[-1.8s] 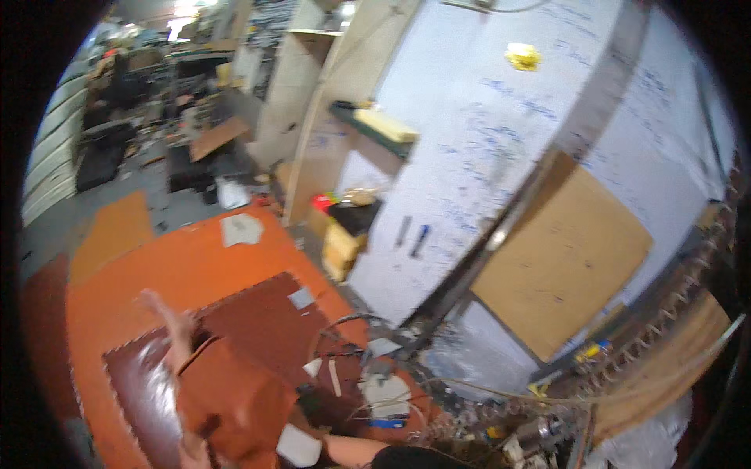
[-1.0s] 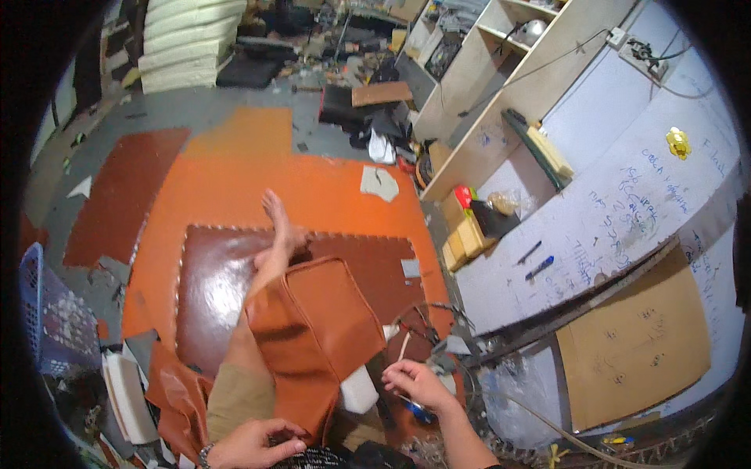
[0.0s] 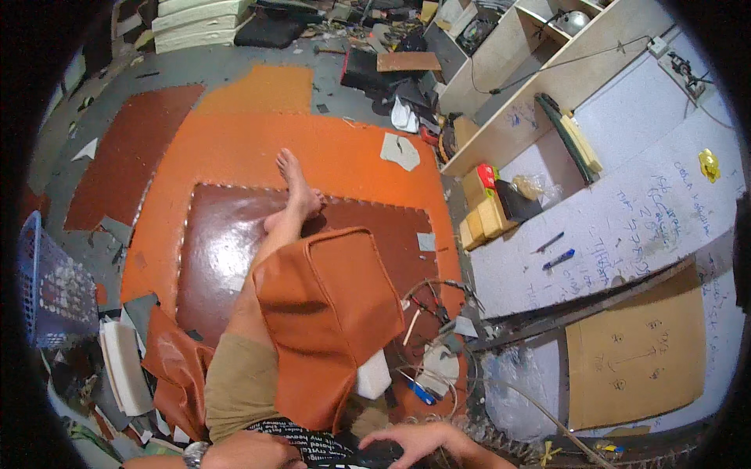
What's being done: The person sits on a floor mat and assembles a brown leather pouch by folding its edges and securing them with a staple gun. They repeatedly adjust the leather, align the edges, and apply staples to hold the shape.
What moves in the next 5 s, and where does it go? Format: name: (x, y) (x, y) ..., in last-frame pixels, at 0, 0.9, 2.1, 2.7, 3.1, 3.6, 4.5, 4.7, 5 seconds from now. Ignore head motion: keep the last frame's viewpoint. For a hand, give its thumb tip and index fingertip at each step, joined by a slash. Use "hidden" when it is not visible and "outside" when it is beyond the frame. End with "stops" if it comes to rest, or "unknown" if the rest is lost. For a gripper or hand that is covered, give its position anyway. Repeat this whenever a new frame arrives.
brown leather cover: (326, 311) (329, 292) (260, 291) (260, 316) (300, 291) (284, 287) (294, 301) (283, 296) (265, 301)
white foam-padded insert: (373, 376) (373, 376) (262, 383) (265, 402) (298, 388) (282, 379) (271, 378) (257, 358) (237, 362)
left hand: outside/(288, 466) (338, 367)/(316, 323) (244, 342)/(232, 311) (231, 387)/(233, 372) (292, 405)/(264, 359) (295, 407)/(253, 349) (266, 381)/(240, 367) (254, 361)/(232, 355) (245, 363)/(238, 343)
right hand: outside/(357, 446) (402, 267)/(390, 259) (298, 351)/(313, 296) (321, 370)/(302, 356) (356, 344)/(361, 324) (340, 332)/(351, 335) (325, 374)/(335, 375) (293, 387)/(307, 388) (303, 371)/(316, 350)

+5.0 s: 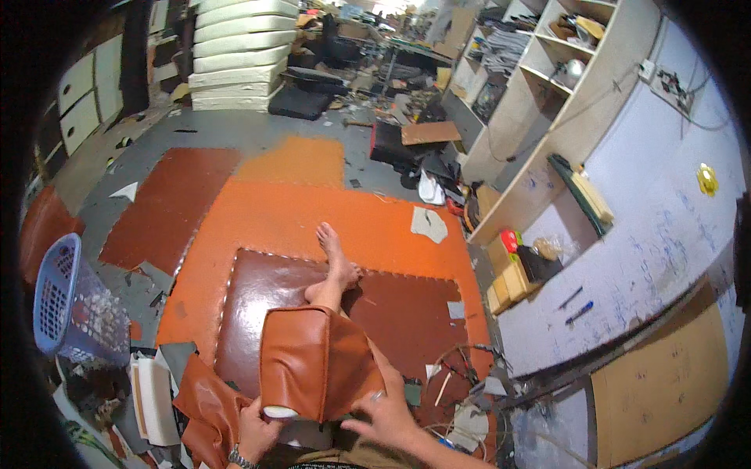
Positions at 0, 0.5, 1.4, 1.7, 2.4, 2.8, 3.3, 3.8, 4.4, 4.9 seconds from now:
brown leather cover: (311, 361) (305, 350) (299, 334) (328, 334) (325, 349) (310, 343) (312, 330) (341, 352) (342, 377) (338, 362)
white foam-padded insert: (280, 412) (286, 402) (311, 404) (368, 392) (342, 414) (329, 409) (350, 385) (382, 400) (359, 445) (353, 424)
left hand: (287, 414)/(282, 396) (276, 401)/(281, 405) (259, 397)/(259, 404) (300, 393)/(271, 351) (316, 372)/(278, 345) (283, 356)/(265, 331) (280, 358)/(269, 337) (319, 396)/(299, 356) (306, 426)/(291, 375) (320, 357)/(307, 312)
right hand: (343, 423)/(355, 406) (301, 411)/(319, 389) (348, 368)/(361, 341) (351, 392)/(382, 333) (327, 414)/(356, 366) (316, 412)/(335, 363) (336, 388)/(363, 342) (365, 399)/(395, 354) (373, 434)/(387, 393) (365, 404)/(378, 369)

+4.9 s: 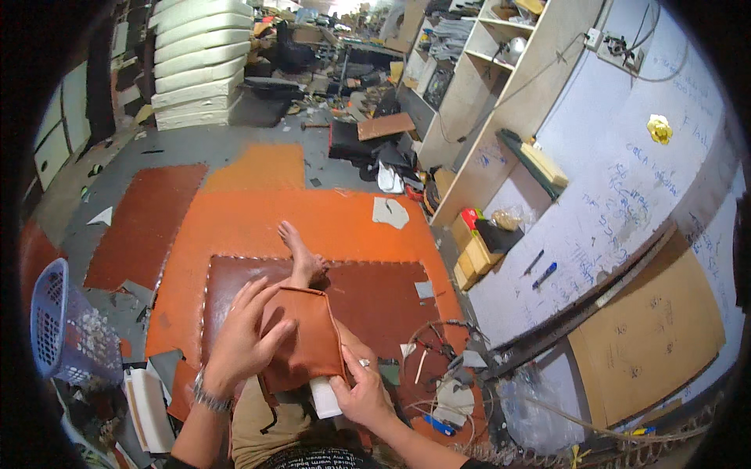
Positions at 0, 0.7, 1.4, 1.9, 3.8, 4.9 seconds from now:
brown leather cover: (304, 339) (300, 355) (292, 379) (298, 389) (322, 328) (288, 342)
white foam-padded insert: (325, 397) (345, 393) (349, 404) (343, 411) (373, 369) (324, 387)
left hand: (284, 332)/(269, 293) (275, 334)/(271, 325) (304, 348)/(309, 345) (302, 352)/(306, 348) (331, 362)/(322, 383) (288, 402)/(295, 413)
right hand: (334, 377)/(342, 342) (343, 364)/(335, 337) (347, 376)/(328, 354) (348, 378)/(325, 356) (357, 378)/(378, 330) (351, 397)/(347, 361)

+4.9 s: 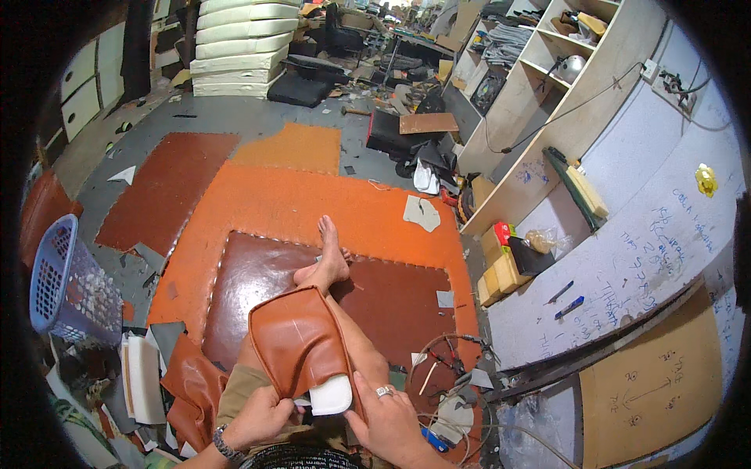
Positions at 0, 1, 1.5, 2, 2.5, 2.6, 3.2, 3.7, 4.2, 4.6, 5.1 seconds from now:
brown leather cover: (299, 341) (323, 367) (331, 368) (321, 355) (315, 344) (313, 341) (306, 351) (312, 339) stops
white foam-padded insert: (330, 395) (349, 434) (344, 426) hidden hidden hidden (322, 407) hidden hidden hidden hidden
left hand: (289, 403)/(294, 414) (326, 444)/(293, 407) (327, 420)/(301, 395) (322, 405)/(291, 379) (303, 405)/(310, 382) (302, 402)/(310, 385) (304, 399)/(312, 393) (304, 395)/(309, 387) (316, 395)/(317, 385) (294, 406)/(301, 395) (304, 382)/(306, 383)
right hand: (356, 410)/(359, 373) (355, 437)/(370, 415) (354, 427)/(369, 428) (346, 414)/(359, 415) (350, 402)/(357, 374) (348, 398)/(351, 370) (334, 414)/(344, 390) (333, 397)/(347, 372) (338, 403)/(356, 383) stops

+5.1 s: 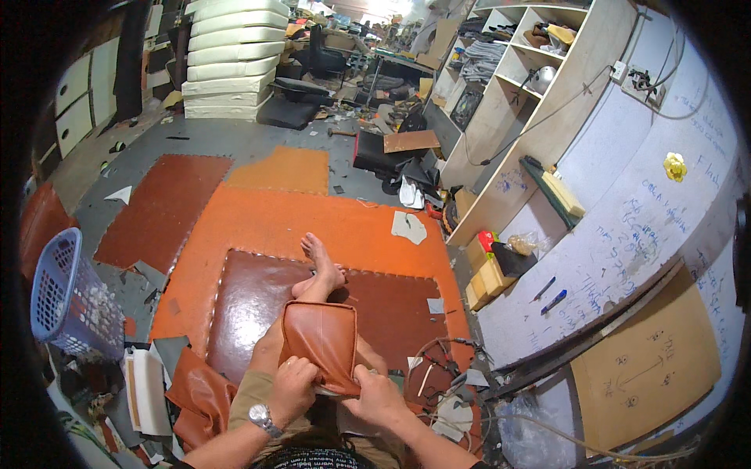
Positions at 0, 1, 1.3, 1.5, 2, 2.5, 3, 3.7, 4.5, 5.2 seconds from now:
brown leather cover: (320, 344) (317, 345) (317, 355) (305, 370) (303, 374) (295, 380) (284, 386) (334, 343) (335, 329) (329, 329)
left hand: (310, 380)/(313, 380) (310, 386)/(304, 382) (313, 403)/(300, 392) (283, 331)/(283, 333) (267, 313)/(272, 328) (245, 346)/(259, 355) (201, 356)/(217, 361) (317, 360)/(301, 334) (315, 379)/(303, 347) (309, 380)/(303, 365)
right hand: (341, 400)/(356, 380) (347, 398)/(352, 390) (341, 408)/(348, 402) (330, 420)/(339, 415) (310, 432)/(320, 414) (306, 370)/(309, 343) (325, 349)/(311, 354) (335, 357)/(331, 347) (373, 367)/(369, 342) (363, 371)/(348, 356)

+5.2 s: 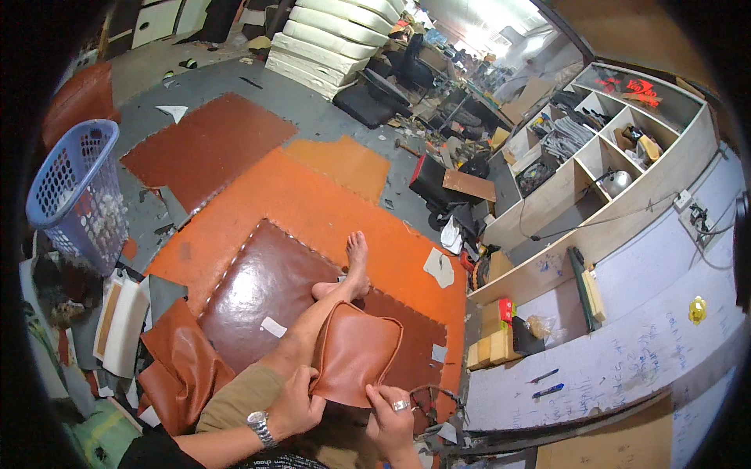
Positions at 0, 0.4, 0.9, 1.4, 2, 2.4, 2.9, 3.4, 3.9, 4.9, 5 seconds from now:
brown leather cover: (357, 354) (348, 356) (362, 371) (354, 372) (342, 365) (336, 358) (341, 387) (334, 398) (339, 401) (336, 331) (341, 335)
white foam-padded insert: hidden (337, 406) (347, 423) hidden hidden hidden hidden hidden hidden hidden hidden
left hand: (315, 394)/(314, 378) (306, 404)/(305, 389) (336, 428)/(324, 404) (309, 418)/(301, 413) (295, 405)/(288, 403) (291, 398)/(287, 395) (314, 430)/(304, 426) (312, 439)/(305, 435) (317, 430)/(306, 430) (299, 373)/(293, 368) (308, 378)/(302, 374)
right hand: (375, 406)/(369, 389) (353, 398)/(352, 392) (356, 426)/(365, 408) (350, 415)/(358, 414) (334, 404)/(343, 401) (327, 400)/(334, 398) (365, 359)/(381, 342) (330, 373)/(346, 355) (319, 371)/(327, 349) (288, 366)/(303, 355) (289, 371)/(303, 360)

